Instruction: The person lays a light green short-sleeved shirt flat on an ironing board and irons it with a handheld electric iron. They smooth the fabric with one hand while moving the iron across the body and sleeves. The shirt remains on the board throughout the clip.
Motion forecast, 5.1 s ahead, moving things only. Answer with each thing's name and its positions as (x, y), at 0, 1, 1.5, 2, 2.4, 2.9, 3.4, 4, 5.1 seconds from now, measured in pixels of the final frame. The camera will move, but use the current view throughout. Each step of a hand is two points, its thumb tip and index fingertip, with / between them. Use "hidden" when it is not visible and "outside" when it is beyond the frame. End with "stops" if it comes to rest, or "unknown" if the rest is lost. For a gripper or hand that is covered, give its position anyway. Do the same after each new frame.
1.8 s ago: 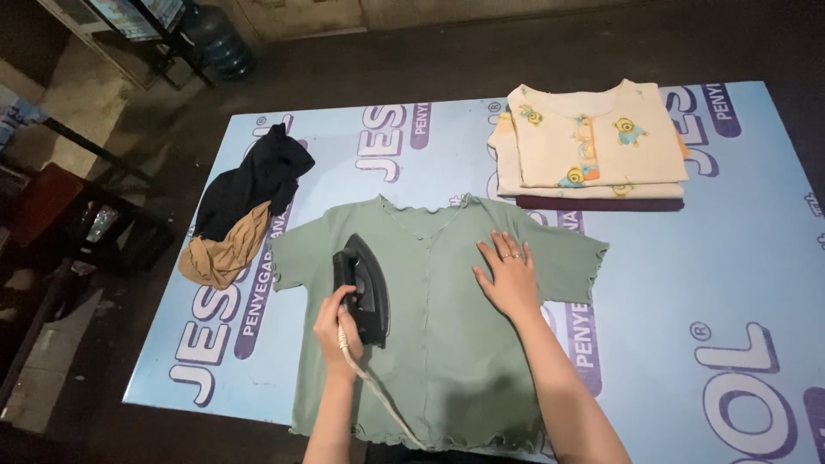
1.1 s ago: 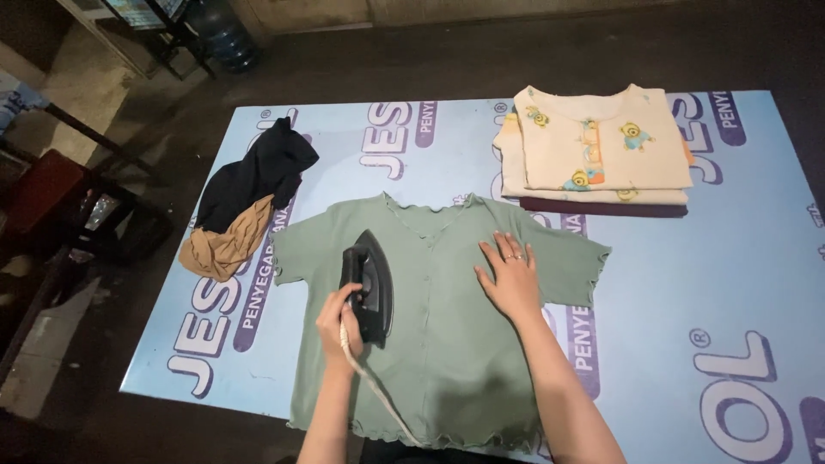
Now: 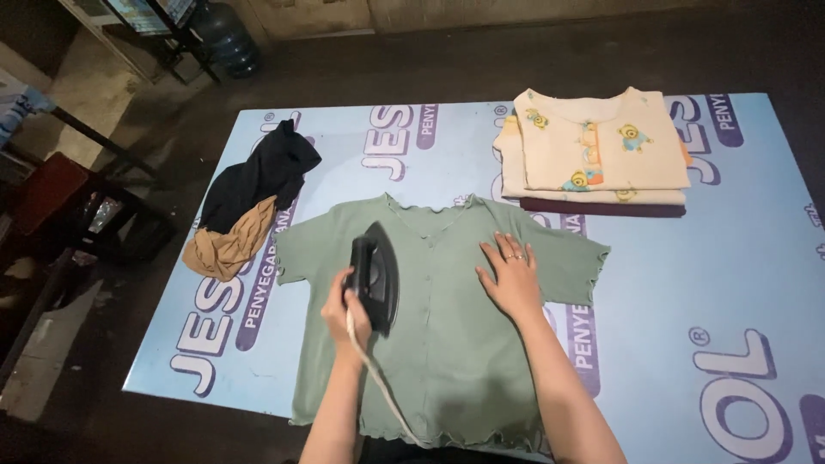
black electric iron: (375, 278) (356, 271) (358, 286) (360, 287) (359, 257) (362, 275) (371, 288) (373, 283) (373, 264)
left hand: (344, 292)/(349, 272) (322, 285)/(329, 265) (333, 300)/(329, 274) (332, 302)/(332, 274) (337, 266)/(333, 240) (334, 285)/(336, 256) (344, 300)/(345, 269) (344, 291)/(348, 262) (346, 270)/(348, 243)

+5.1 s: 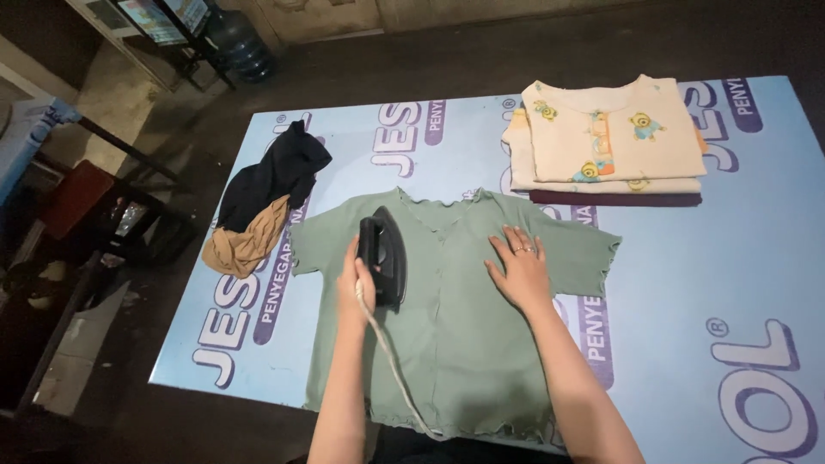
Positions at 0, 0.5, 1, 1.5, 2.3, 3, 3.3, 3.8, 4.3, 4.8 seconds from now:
black electric iron: (383, 258) (380, 279) (384, 286) (387, 262) (383, 276) (381, 269) (378, 277) (385, 284) (386, 264) (387, 261)
left hand: (357, 264)/(359, 238) (352, 284)/(355, 258) (356, 294)/(358, 268) (361, 268)/(364, 243) (354, 286)/(359, 262) (354, 276)/(356, 250) (351, 282)/(355, 257) (361, 293)/(361, 267) (361, 268)/(363, 244) (359, 264)/(364, 239)

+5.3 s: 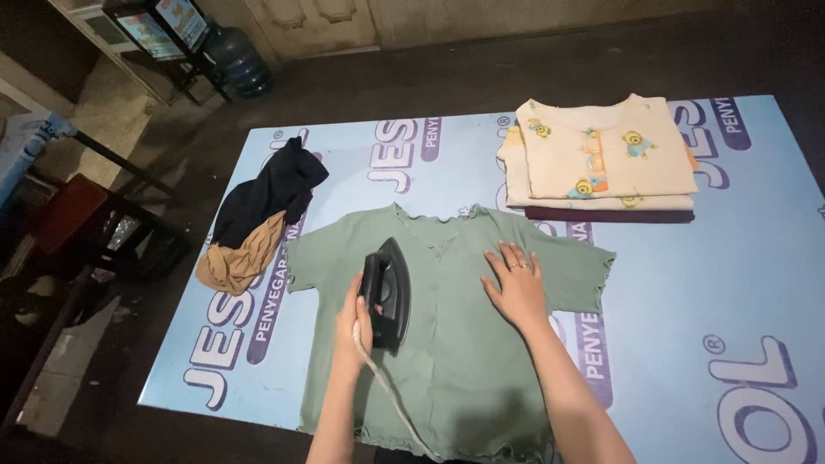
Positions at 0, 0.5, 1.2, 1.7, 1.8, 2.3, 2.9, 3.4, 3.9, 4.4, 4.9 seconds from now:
black electric iron: (387, 295) (390, 302) (398, 298) (401, 277) (401, 284) (395, 279) (384, 317) (381, 328) (387, 296) (386, 287) (382, 313)
left hand: (358, 300)/(364, 274) (366, 306)/(368, 281) (374, 301)/(377, 277) (378, 281)/(382, 256) (378, 287)/(381, 263) (367, 283)/(373, 260) (358, 324)/(361, 299) (353, 337)/(359, 309) (362, 304)/(365, 281) (361, 291)/(365, 272) (354, 322)/(357, 301)

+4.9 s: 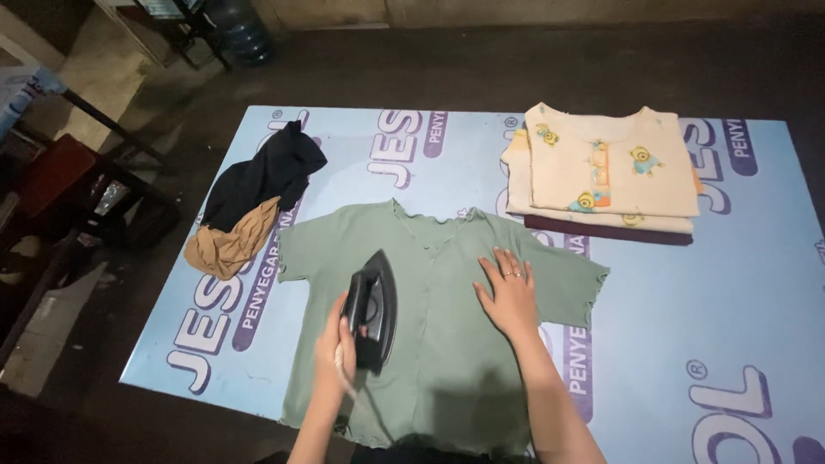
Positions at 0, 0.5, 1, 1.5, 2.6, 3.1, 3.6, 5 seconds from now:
black electric iron: (373, 311) (373, 311) (376, 290) (367, 307) (368, 308) (373, 289) (370, 309) (368, 286)
left hand: (344, 319)/(348, 297) (347, 318)/(353, 291) (346, 300)/(352, 274) (338, 318)/(347, 291) (340, 316)/(346, 290) (346, 296)/(350, 272) (345, 315)/(348, 289) (339, 289)/(346, 267)

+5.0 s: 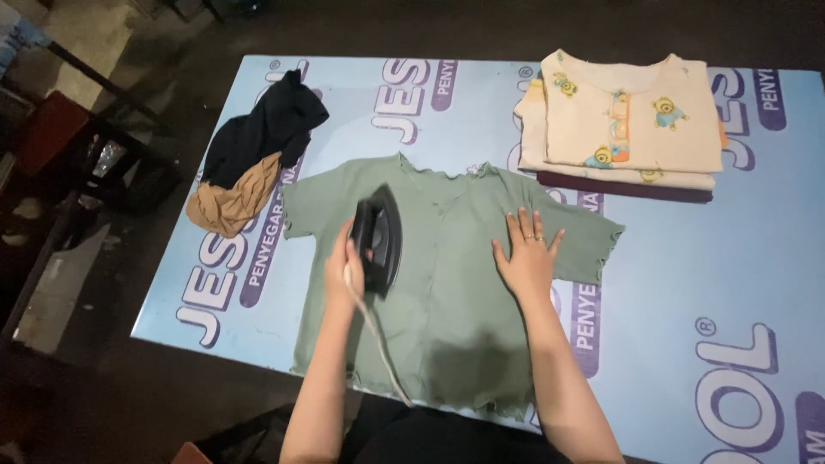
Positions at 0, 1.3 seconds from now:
left hand: (349, 244)/(355, 222) (332, 240)/(338, 215)

